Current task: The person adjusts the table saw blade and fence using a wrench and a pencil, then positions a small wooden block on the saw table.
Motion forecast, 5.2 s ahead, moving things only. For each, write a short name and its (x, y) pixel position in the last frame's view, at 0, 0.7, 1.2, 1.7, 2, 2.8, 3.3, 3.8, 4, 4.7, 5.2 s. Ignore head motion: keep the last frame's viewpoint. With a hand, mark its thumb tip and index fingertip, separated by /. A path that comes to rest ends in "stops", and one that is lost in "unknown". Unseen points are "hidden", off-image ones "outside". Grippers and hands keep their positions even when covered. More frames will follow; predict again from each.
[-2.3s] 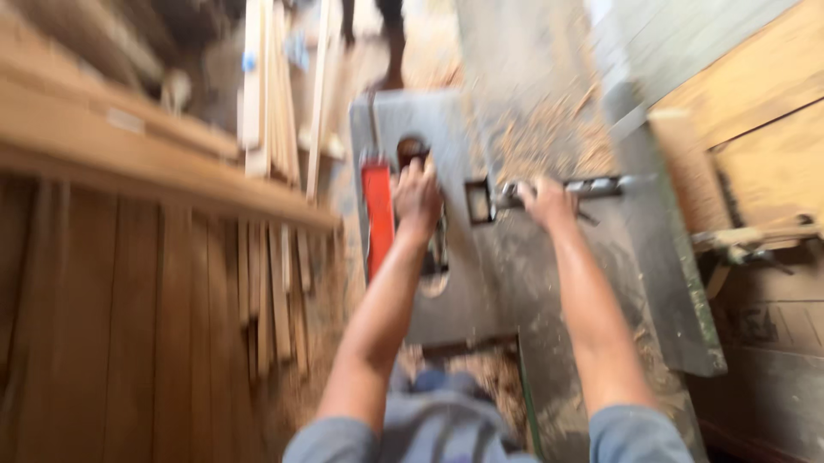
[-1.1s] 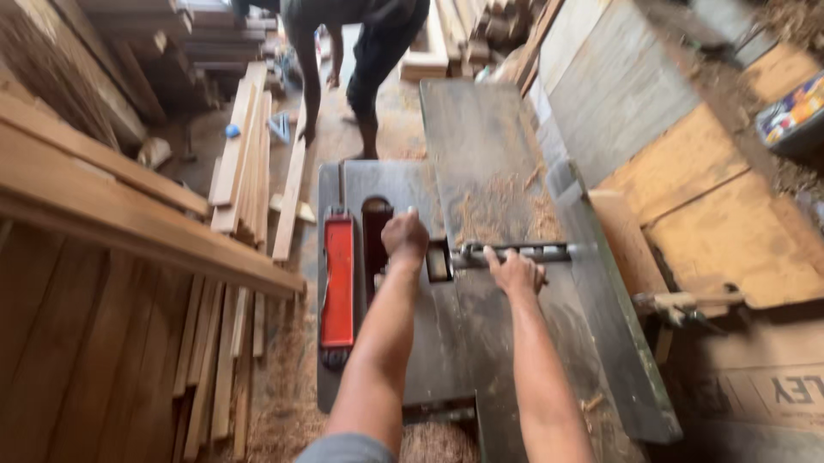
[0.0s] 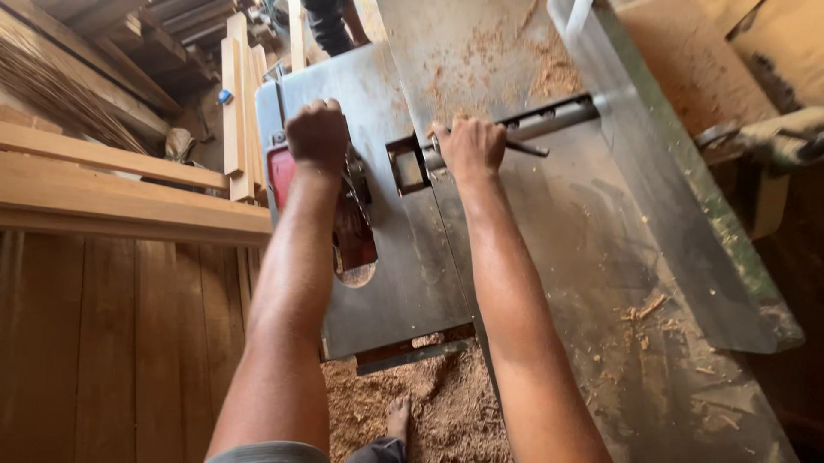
metal wrench: (483, 140) (477, 146) (472, 167) (453, 147) (394, 116) hidden hidden hidden hidden hidden outside
left hand: (331, 114)/(333, 119) (330, 107)/(333, 109) (338, 134)/(335, 137) (338, 140)/(346, 139) (344, 138)/(354, 137) (444, 221)/(451, 216) (421, 231)/(427, 226) (434, 243)/(439, 238) (445, 247)/(451, 242) (450, 252)/(457, 248) (457, 255)/(461, 252)
right hand: (432, 127)/(461, 135) (435, 136)/(462, 133) (468, 156)/(468, 143) (461, 146)/(459, 154) (401, 152)/(406, 148) outside outside outside outside outside outside

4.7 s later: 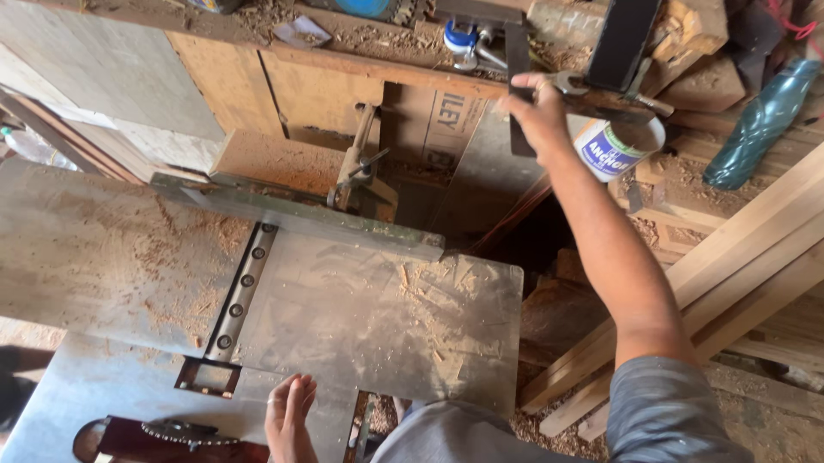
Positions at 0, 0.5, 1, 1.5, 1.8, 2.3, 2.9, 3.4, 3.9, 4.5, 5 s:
metal wrench: (502, 64) (533, 68) (512, 69) (523, 61) (523, 61) (523, 61) (523, 61) hidden hidden hidden hidden
yellow pencil: hidden hidden hidden hidden hidden (542, 20) outside (251, 266) outside outside (279, 422)
left hand: (294, 385)/(297, 377) (300, 381)/(303, 375) (305, 380)/(308, 374) (298, 399)/(303, 393) (299, 396)/(304, 389) (300, 400)/(307, 393) (297, 401)/(302, 392) (301, 383)/(303, 373) (304, 418)/(301, 409) (278, 433)/(284, 428) (248, 436)/(264, 430)
right hand: (504, 101)/(516, 81) (556, 96)/(562, 77) (537, 92)/(537, 84) (552, 54)/(553, 46) (548, 49)/(551, 43) (553, 42)/(571, 35) outside (350, 222)/(344, 233) (333, 401)/(327, 407) (326, 406)/(320, 402) (344, 340)/(335, 349)

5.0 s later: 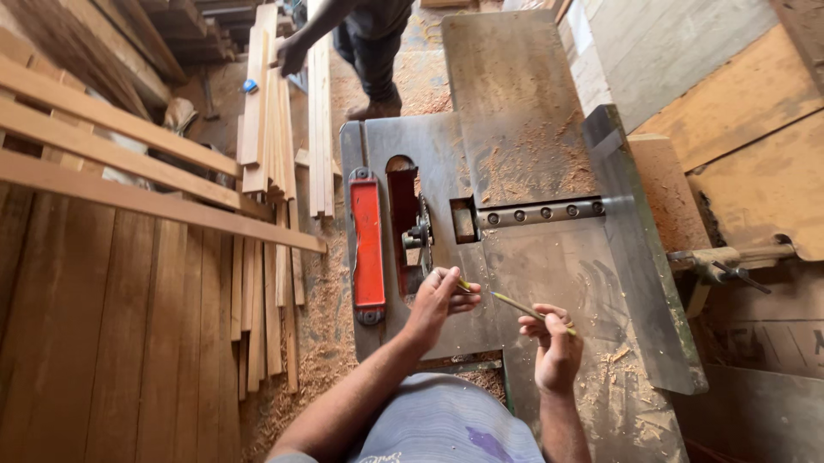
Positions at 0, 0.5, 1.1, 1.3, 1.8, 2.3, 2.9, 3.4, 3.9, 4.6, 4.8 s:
yellow pencil: (528, 311) (514, 311) (499, 313) (495, 314) (447, 323) (475, 414) hidden hidden hidden hidden hidden
left hand: (452, 269)/(457, 280) (467, 269)/(469, 276) (483, 283)/(486, 288) (480, 285)/(481, 289) (441, 300)/(439, 306) (411, 314)/(416, 311) (363, 315)/(371, 318) (389, 327)/(394, 325) (453, 320)/(450, 283) (416, 317)/(422, 300) (416, 315)/(414, 289)
right hand: (554, 319)/(538, 312) (527, 324)/(520, 312) (511, 326)/(504, 315) (508, 326)/(498, 315) (458, 335)/(450, 327) (484, 439)/(473, 417) outside outside outside (472, 457)/(453, 457) (468, 448)/(455, 448)

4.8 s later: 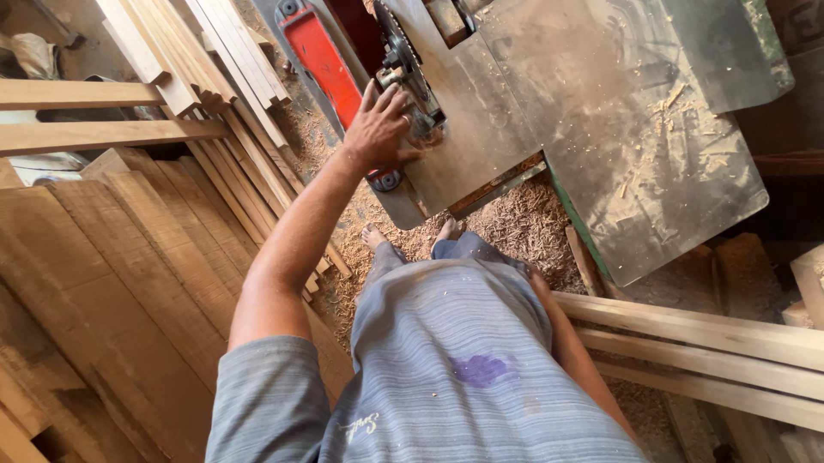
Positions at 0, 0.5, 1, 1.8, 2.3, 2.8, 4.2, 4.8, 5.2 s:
oval metal throat plate with red underside: (335, 87) (335, 87) (335, 87) (335, 87) (335, 87) (335, 87) (335, 87) (294, 93) (294, 98)
left hand: (421, 163)/(405, 137) (423, 164)/(419, 126) (357, 91)/(334, 57) (333, 11)/outside (334, 3)/outside outside (331, 19)/(313, 14) (361, 140)/(287, 123) (364, 161)/(305, 144)
right hand: (517, 256)/(504, 260) (518, 263)/(506, 266) (548, 152)/(550, 144) (517, 105)/(529, 92) (521, 106)/(533, 90) (518, 104)/(529, 90) stops

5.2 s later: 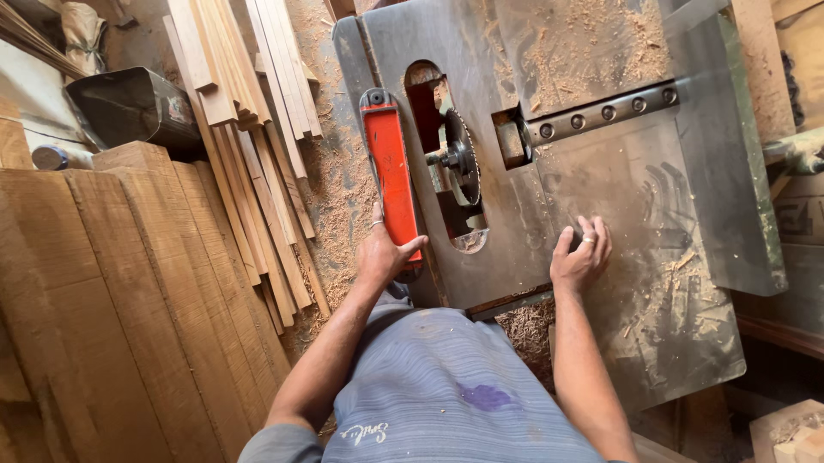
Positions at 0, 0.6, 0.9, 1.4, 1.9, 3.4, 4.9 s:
oval metal throat plate with red underside: (391, 183) (401, 177) (414, 156) (415, 157) (442, 157) (444, 158) (439, 145)
left hand: (425, 242)/(371, 209) (391, 215)/(407, 221) (416, 195)/(434, 191) (417, 204)/(434, 193) (474, 224)/(477, 228) (509, 253)/(511, 264) (432, 243)/(429, 244)
right hand: (569, 229)/(581, 219) (574, 230)/(587, 219) (571, 231)/(584, 220) (571, 228)/(584, 218) (570, 227)/(581, 217) (445, 246)/(476, 196) outside

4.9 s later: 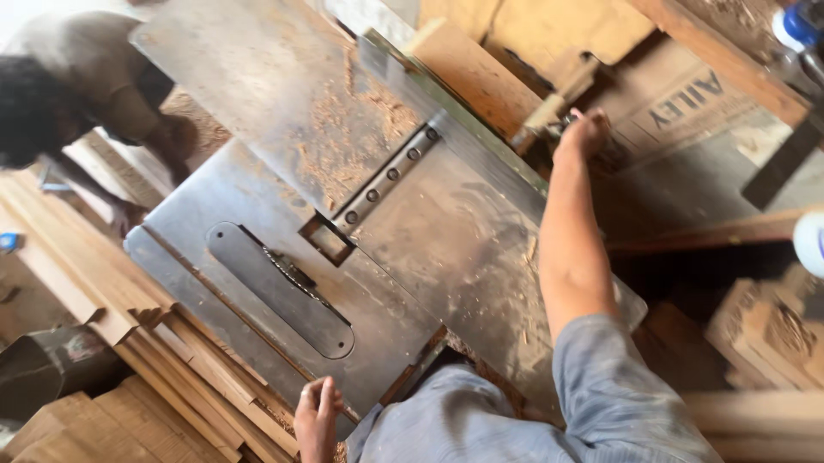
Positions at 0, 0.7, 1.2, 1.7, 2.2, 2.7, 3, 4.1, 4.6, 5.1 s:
fence locking lever: (573, 122) (561, 129) (547, 140) (538, 141) (566, 134) (564, 130) (565, 129) (545, 114) (544, 89) (565, 114)
left hand: (328, 383)/(330, 382) (365, 387)/(367, 385) (362, 394)/(364, 393) (368, 401)/(369, 402) (356, 375)/(359, 373) (359, 358)/(361, 360) (359, 354)/(361, 355) (358, 329)/(358, 331) (358, 322)/(359, 324) (352, 318)/(355, 319)
right hand: (601, 100)/(590, 102) (591, 98)/(573, 103) (587, 107)/(566, 117) (585, 117)/(566, 106) (608, 118)/(588, 106) (604, 117)/(593, 129) (602, 117)/(592, 136) (533, 131)/(548, 127) (547, 93)/(541, 100) (548, 104)/(553, 105)

